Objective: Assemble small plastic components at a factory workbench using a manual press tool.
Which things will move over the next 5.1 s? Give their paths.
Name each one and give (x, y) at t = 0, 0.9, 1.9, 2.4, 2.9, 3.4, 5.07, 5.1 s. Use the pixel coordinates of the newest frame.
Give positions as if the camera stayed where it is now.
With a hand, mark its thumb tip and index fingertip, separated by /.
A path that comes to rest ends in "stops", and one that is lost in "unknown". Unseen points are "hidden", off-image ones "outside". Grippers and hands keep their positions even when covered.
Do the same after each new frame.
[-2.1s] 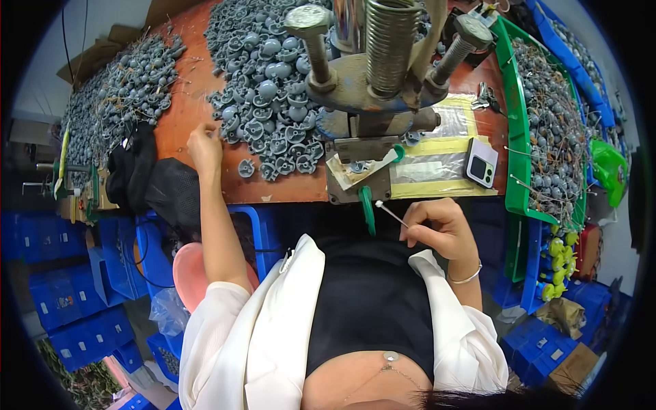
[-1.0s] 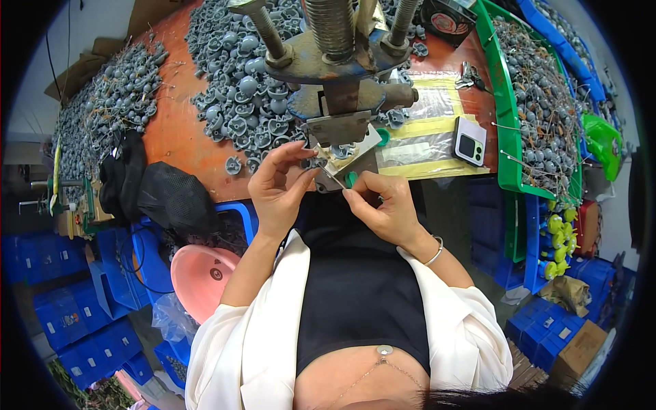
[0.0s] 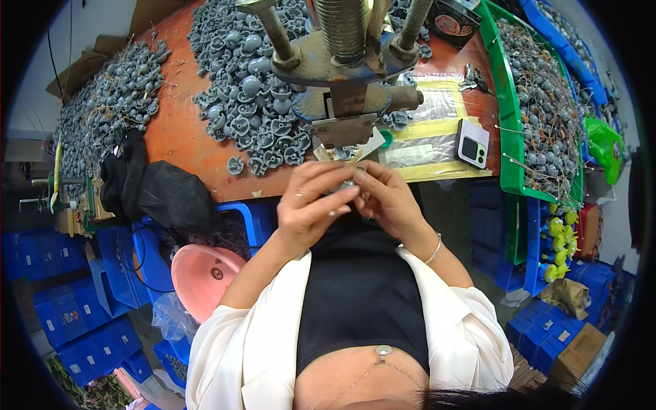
press lever with red knob: hidden hidden (450, 218) (404, 198) (377, 13) stops
wired gray ball component: (354, 191) (346, 163) (344, 159) (342, 160) (358, 205) hidden hidden hidden
gray plastic half shell: (344, 153) hidden hidden hidden (320, 209) hidden hidden hidden
gray plastic cap: (346, 187) (340, 154) (346, 149) (339, 148) (321, 201) hidden hidden hidden
gray plastic half shell: hidden hidden hidden hidden hidden (202, 103) (318, 150) (322, 153)
left hand: (351, 204)/(354, 187) (335, 166)/(330, 153) (339, 157)/(333, 147) (336, 158)/(329, 147) (299, 214)/(309, 226) (212, 102)/(204, 97) (332, 153)/(323, 129) (339, 156)/(331, 133)
right hand: (358, 178)/(351, 181) (352, 162)/(357, 157) (398, 248)/(433, 208) (379, 219)/(403, 220) (540, 125)/(537, 115) (617, 122)/(610, 107) (400, 232)/(394, 229) (399, 232)/(394, 229)

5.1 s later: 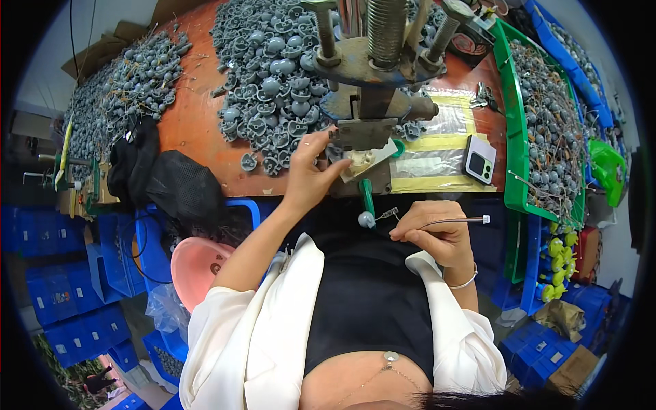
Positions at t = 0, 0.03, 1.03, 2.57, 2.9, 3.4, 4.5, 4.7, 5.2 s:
press lever with red knob: (402, 27) (402, 27) (402, 27) hidden hidden hidden (469, 216) (439, 221) (403, 32)
wired gray ball component: (402, 221) (402, 223) (419, 211) (372, 199) (381, 168) (358, 169) (356, 168) (363, 169) (361, 210)
gray plastic half shell: (334, 153) (338, 155) (358, 158) (358, 158) (358, 158) hidden hidden hidden (321, 206)
gray plastic cap: hidden hidden hidden (363, 185) (357, 157) (353, 160) (359, 158) (355, 157) (327, 202)
left hand: (345, 157)/(339, 134) (352, 161)/(346, 138) (250, 102)/(242, 90) (358, 204)/(369, 189) (295, 155)/(294, 140) (350, 172)/(345, 161) (354, 163)/(355, 154) (350, 163)/(345, 147) (271, 173)/(285, 185)
right hand: (408, 237)/(403, 234) (407, 237)/(402, 234) (417, 227)/(410, 225) (371, 181)/(371, 193) (385, 166)/(389, 167) (365, 171)/(371, 168) (436, 227)/(452, 204) (399, 250)/(431, 232) (477, 146)/(477, 140)

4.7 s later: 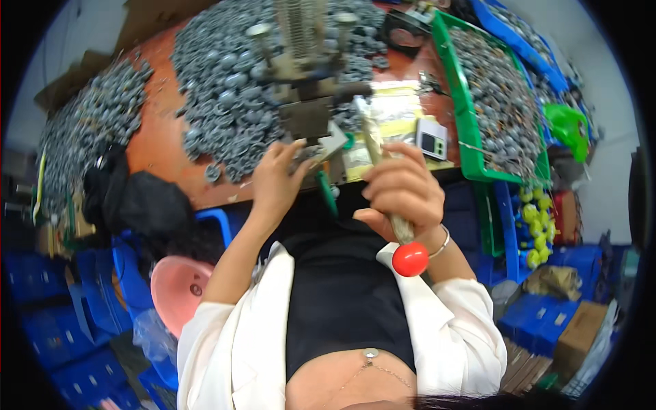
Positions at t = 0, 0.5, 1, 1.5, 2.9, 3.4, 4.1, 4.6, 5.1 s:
press lever with red knob: (387, 184) (336, 32) (336, 32) (336, 32) (336, 32) (336, 32) (336, 32) hidden hidden
wired gray ball component: (318, 164) (319, 199) hidden hidden hidden hidden hidden hidden hidden
wired gray ball component: hidden hidden hidden hidden (530, 106) (488, 127) (367, 188) (340, 195) (320, 184)
gray plastic cap: (309, 154) (286, 196) hidden hidden hidden hidden hidden hidden hidden
gray plastic half shell: (212, 173) (212, 173) (212, 173) (208, 166) (311, 151) stops
gray plastic cap: hidden hidden hidden hidden hidden hidden hidden (237, 147) (300, 161)
left hand: (305, 160)/(298, 146) (231, 173)/(246, 184) (174, 161)/(169, 151) (211, 168)/(203, 159) (313, 161)/(307, 155) (315, 164)/(309, 150) (186, 136)/(186, 130) (228, 152)/(227, 139) (301, 172)/(293, 165)
right hand: (355, 217)/(381, 195) (419, 121)/(418, 116) (507, 113)/(512, 118) (563, 87)/(558, 95) (541, 94)/(537, 95) (597, 99)/(590, 87) (382, 187)/(378, 190) (351, 201)/(359, 208) (329, 190)/(338, 203)

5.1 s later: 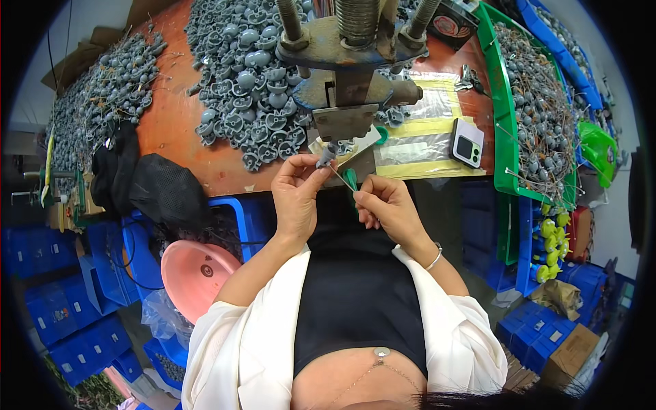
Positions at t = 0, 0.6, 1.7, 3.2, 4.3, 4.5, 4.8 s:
wired gray ball component: (347, 183) (356, 190) (345, 156) (352, 165) (218, 185) hidden hidden
gray plastic half shell: (340, 147) (340, 147) hidden hidden (206, 123) hidden hidden
gray plastic cap: (327, 156) (353, 187) (338, 150) (341, 144) (210, 119) hidden hidden
left hand: (327, 168)/(319, 158) (343, 195)/(351, 179) (334, 165)/(330, 156) (334, 156)/(334, 147) (165, 142)/(178, 134) (92, 133)/(96, 122) (209, 137)/(202, 120)
right hand: (357, 192)/(365, 206) (363, 190)/(365, 200) (347, 156)/(350, 152) (412, 34)/(401, 25) (468, 129)/(466, 126) (542, 132)/(541, 133) (557, 114)/(553, 117)

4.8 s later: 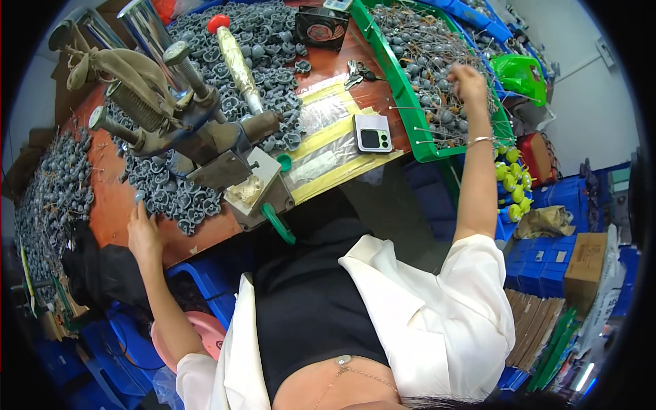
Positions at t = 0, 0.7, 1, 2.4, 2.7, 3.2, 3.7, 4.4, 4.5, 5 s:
wired gray ball component: hidden (467, 114) (356, 201) (309, 242) (310, 246) (300, 241) (291, 234) (259, 208) (258, 210) (265, 217)
gray plastic half shell: hidden hidden hidden (149, 193) (233, 202) (232, 196) (246, 191) stops
gray plastic cap: hidden hidden hidden hidden hidden hidden hidden (242, 201) (241, 203) (263, 210)
left hand: (150, 216)/(140, 203) (159, 213)/(144, 197) (154, 207)/(149, 204) (164, 175)/(151, 171) (254, 200)/(232, 189) (244, 189)/(228, 175) (202, 158)/(203, 154) (239, 214)/(235, 197) (238, 215)/(234, 198) (258, 222)/(254, 204)
right hand: (459, 65)/(457, 69) (505, 75)/(502, 66) (425, 190)/(417, 195) (321, 246)/(316, 246) (315, 251)/(314, 250) (306, 256)/(312, 253) (300, 244)/(295, 246) (269, 211)/(279, 214) (269, 212)/(280, 215) (271, 218)/(275, 225)

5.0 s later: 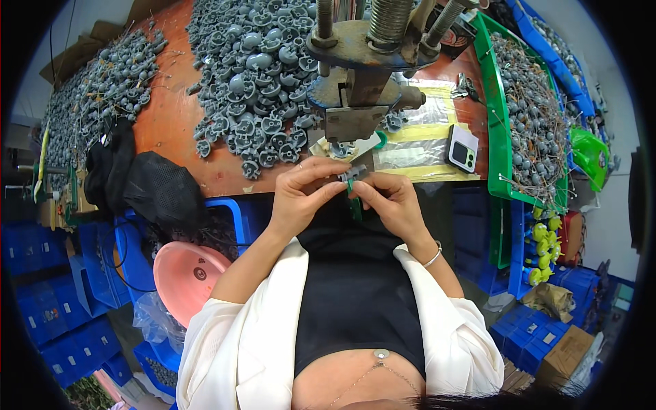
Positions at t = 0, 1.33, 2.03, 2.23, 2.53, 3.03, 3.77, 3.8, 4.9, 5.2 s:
press lever with red knob: hidden hidden hidden hidden hidden (396, 190) (356, 21) (356, 21) hidden hidden
wired gray ball component: (351, 183) (369, 167) (339, 161) (340, 161) (344, 161) hidden hidden hidden hidden hidden
wired gray ball component: hidden hidden hidden hidden hidden hidden hidden hidden (586, 133) (488, 191)
gray plastic cap: (352, 175) (342, 147) (336, 152) (342, 150) (345, 147) hidden hidden hidden hidden hidden
gray plastic half shell: hidden hidden hidden hidden hidden hidden hidden hidden (329, 152) (345, 150)
left hand: (341, 185)/(345, 166) (261, 156)/(260, 148) (335, 159)/(329, 147) (334, 158)/(332, 146) (336, 157)/(334, 147) (328, 156)/(326, 147) (85, 126)/(94, 109) (88, 132)/(95, 116) (331, 158)/(336, 151) (348, 159)/(343, 148)
right hand: (357, 187)/(356, 195) (378, 164)/(376, 163) (347, 161)/(354, 164) (349, 162)/(354, 165) (408, 96)/(399, 94) (391, 209)/(410, 199) (528, 154)/(531, 157) (531, 150)/(533, 153) (610, 149)/(605, 118) (519, 182)/(507, 178)

